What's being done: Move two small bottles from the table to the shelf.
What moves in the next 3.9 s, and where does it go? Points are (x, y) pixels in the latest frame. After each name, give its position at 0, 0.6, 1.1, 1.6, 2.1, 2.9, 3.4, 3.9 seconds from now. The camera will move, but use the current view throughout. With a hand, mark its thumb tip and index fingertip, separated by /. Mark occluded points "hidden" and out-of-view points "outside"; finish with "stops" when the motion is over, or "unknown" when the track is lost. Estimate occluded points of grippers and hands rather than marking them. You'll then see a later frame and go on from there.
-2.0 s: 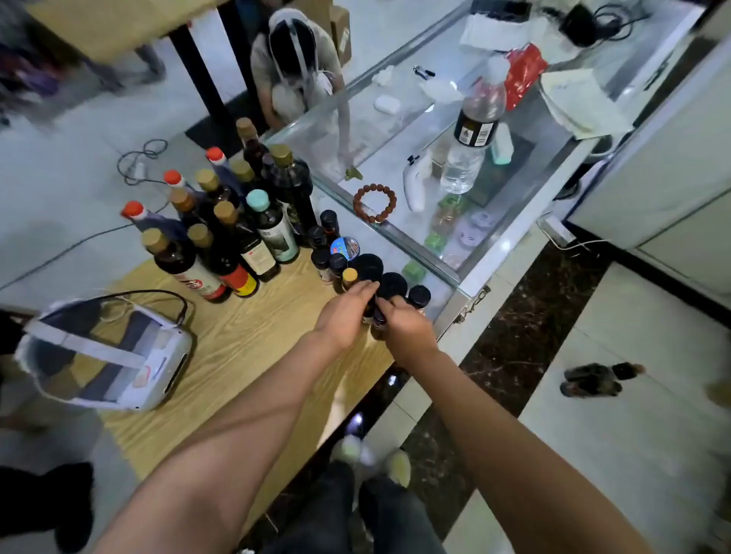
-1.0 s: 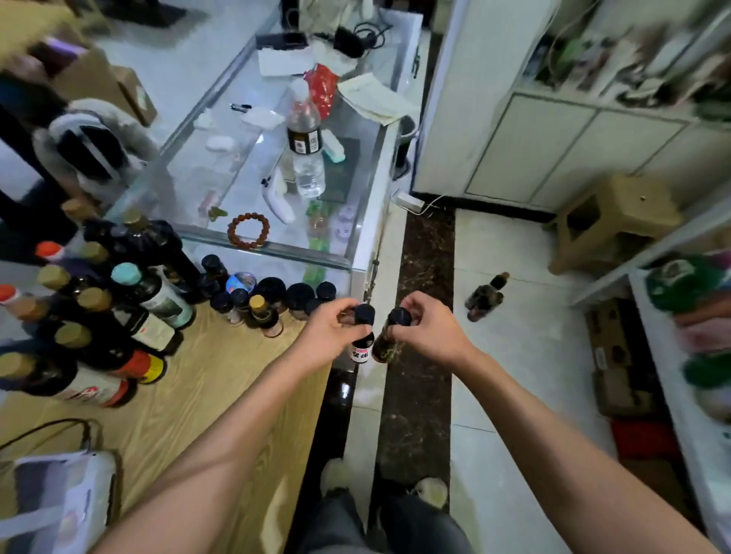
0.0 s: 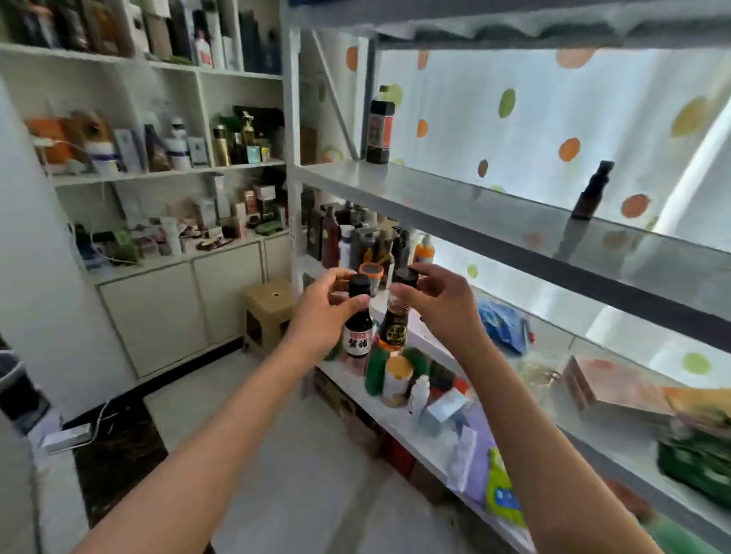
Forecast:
small black-capped soy sauce bottle: (358, 319) (538, 207) (577, 180) (598, 196) (602, 200) (614, 190) (612, 187) (604, 186)
small amber oil bottle: (396, 311) (570, 221) (611, 188) (619, 202) (622, 206) (628, 199) (628, 196) (623, 187)
left hand: (368, 296)/(360, 278) (549, 189)/(549, 172) (592, 171)/(596, 159) (606, 187)/(605, 177) (598, 224)/(606, 199) (603, 209)/(598, 202) (602, 210)/(598, 207) (573, 224)/(579, 209)
right hand: (391, 286)/(399, 274) (573, 195)/(582, 190) (616, 166)/(626, 167) (616, 185)/(628, 184) (613, 227)/(615, 222) (621, 219)/(624, 215) (619, 218)/(634, 212) (584, 226)/(593, 200)

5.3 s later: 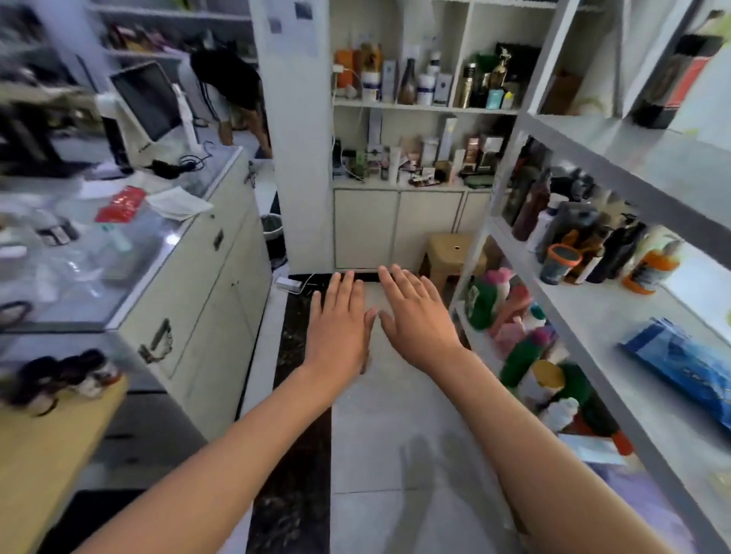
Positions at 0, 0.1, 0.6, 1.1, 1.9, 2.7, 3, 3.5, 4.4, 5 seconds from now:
small gold-capped red-label bottle: hidden hidden outside outside (10, 386) outside outside (1, 386) (496, 311) outside
black-capped spice shaker: hidden hidden (47, 381) (47, 381) (55, 384) (28, 387) (16, 387) (57, 382) (530, 329) outside
left hand: (371, 305)/(356, 277) (308, 312)/(297, 283) outside outside (7, 390)/outside (5, 393)/outside outside (9, 347)/(1, 359) (543, 268)/(512, 274) outside
right hand: (381, 306)/(384, 261) (324, 313)/(323, 267) (49, 402)/(42, 361) (29, 401)/(32, 368) (54, 386)/(65, 372) (18, 387)/(35, 372) outside/(12, 383) (34, 371)/(67, 363) (515, 296)/(538, 304) outside

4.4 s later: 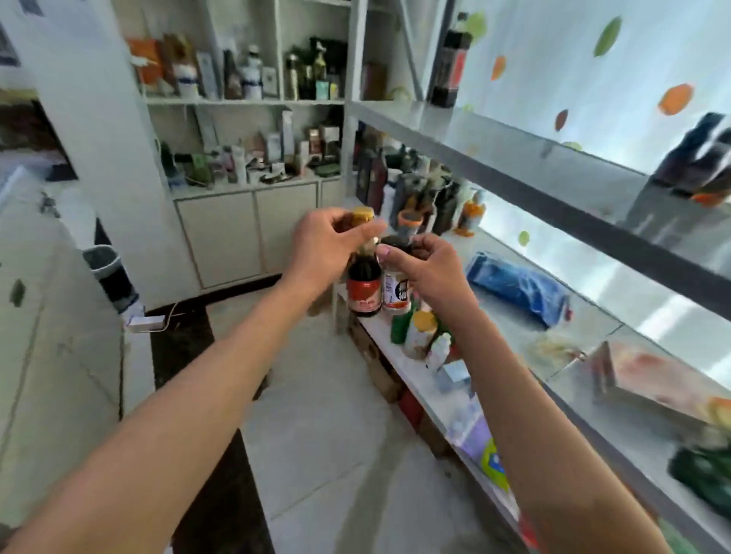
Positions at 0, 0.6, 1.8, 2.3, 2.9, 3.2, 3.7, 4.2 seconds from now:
small gold-capped red-label bottle: (364, 268) (580, 175) (643, 158) (670, 155) stops
black-capped spice shaker: (395, 276) (613, 186) (664, 173) (690, 168) (695, 171) stops
left hand: (390, 220)/(369, 233) (627, 122)/(613, 121) (634, 179)/(637, 167) (665, 175)/(652, 163) (672, 173)/(659, 163) (675, 174)/(660, 164) (642, 188)/(628, 173) (629, 224)/(613, 235)
right hand: (377, 252)/(396, 255) (603, 143)/(616, 165) (656, 188)/(675, 177) (680, 177)/(698, 174) (688, 181)/(702, 178) (683, 184)/(701, 183) (665, 201)/(666, 200) (649, 242)/(631, 236)

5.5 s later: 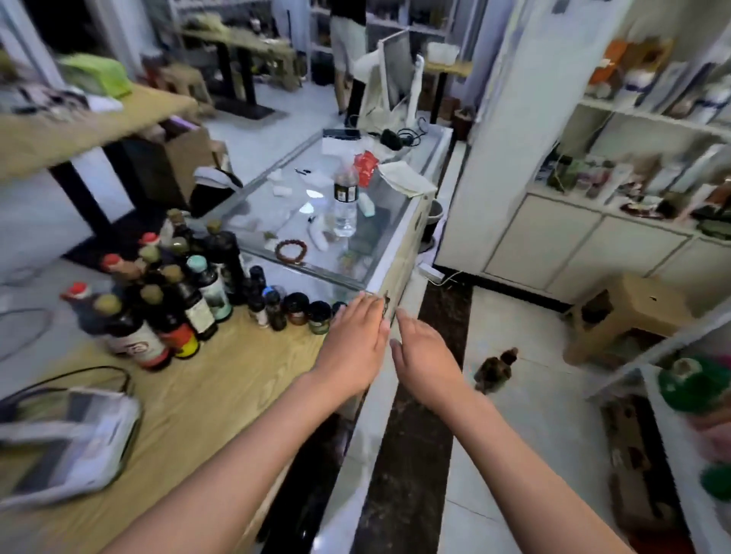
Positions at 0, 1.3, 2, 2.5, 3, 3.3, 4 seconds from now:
black-capped spice shaker: (259, 312) (257, 291) (260, 314) (321, 357) (539, 382) outside outside
small amber oil bottle: (275, 311) (272, 294) (279, 306) (344, 358) (579, 396) outside hidden
left hand: (385, 318)/(381, 293) (257, 310)/(255, 290) (269, 323)/(258, 313) (330, 354)/(316, 330) (540, 364)/(529, 330) outside outside
right hand: (393, 337)/(400, 304) (269, 308)/(270, 298) (273, 316)/(277, 304) (338, 354)/(346, 345) (559, 375)/(572, 366) outside unknown

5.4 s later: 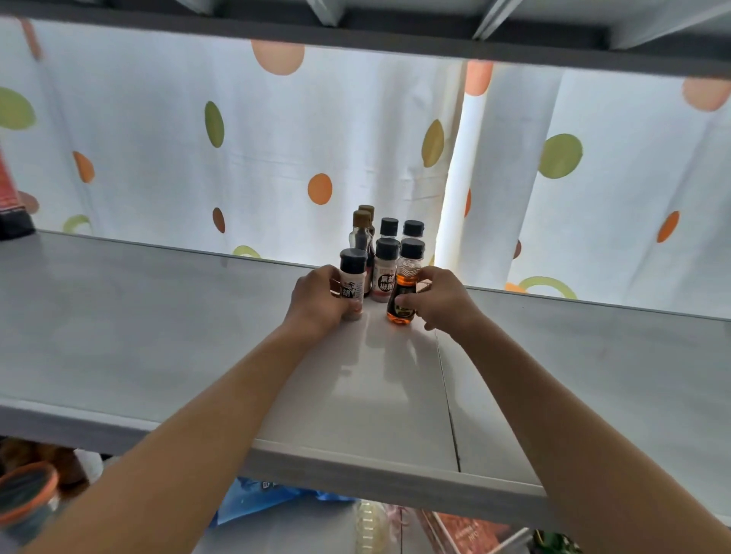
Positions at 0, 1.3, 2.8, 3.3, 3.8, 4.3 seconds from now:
small amber oil bottle: (404, 283) (411, 257) stops
left hand: (362, 309)/(349, 286) (352, 310)/(319, 283) unknown
right hand: (399, 299)/(405, 283) (409, 311)/(420, 294) unknown

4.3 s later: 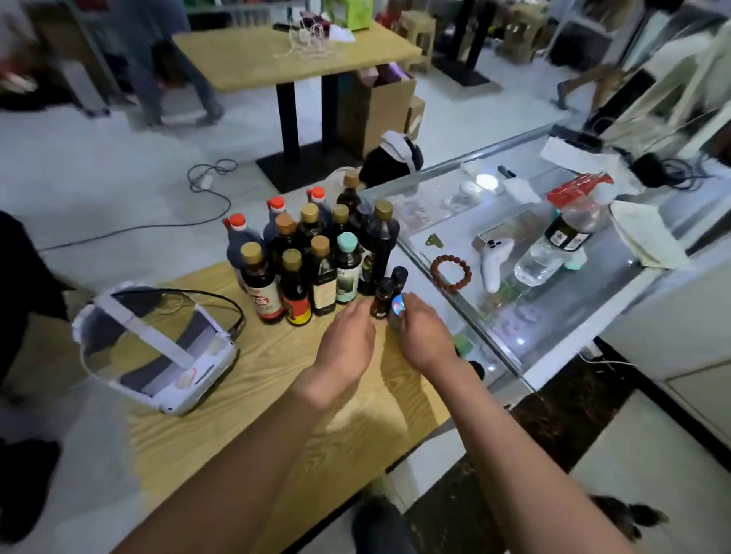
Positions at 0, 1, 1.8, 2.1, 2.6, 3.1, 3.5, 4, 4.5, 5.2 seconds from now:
small amber oil bottle: (382, 298) (366, 312) (385, 388) (540, 490) hidden hidden hidden hidden hidden hidden
small amber oil bottle: (397, 281) (384, 291) (424, 404) outside hidden hidden hidden hidden hidden hidden
left hand: (368, 317)/(371, 296) (371, 305)/(366, 287) (400, 384)/(396, 360) (595, 516)/(579, 477) unknown
right hand: (406, 318)/(403, 316) (391, 290)/(385, 279) (435, 391)/(445, 367) (669, 551)/(661, 533) unknown

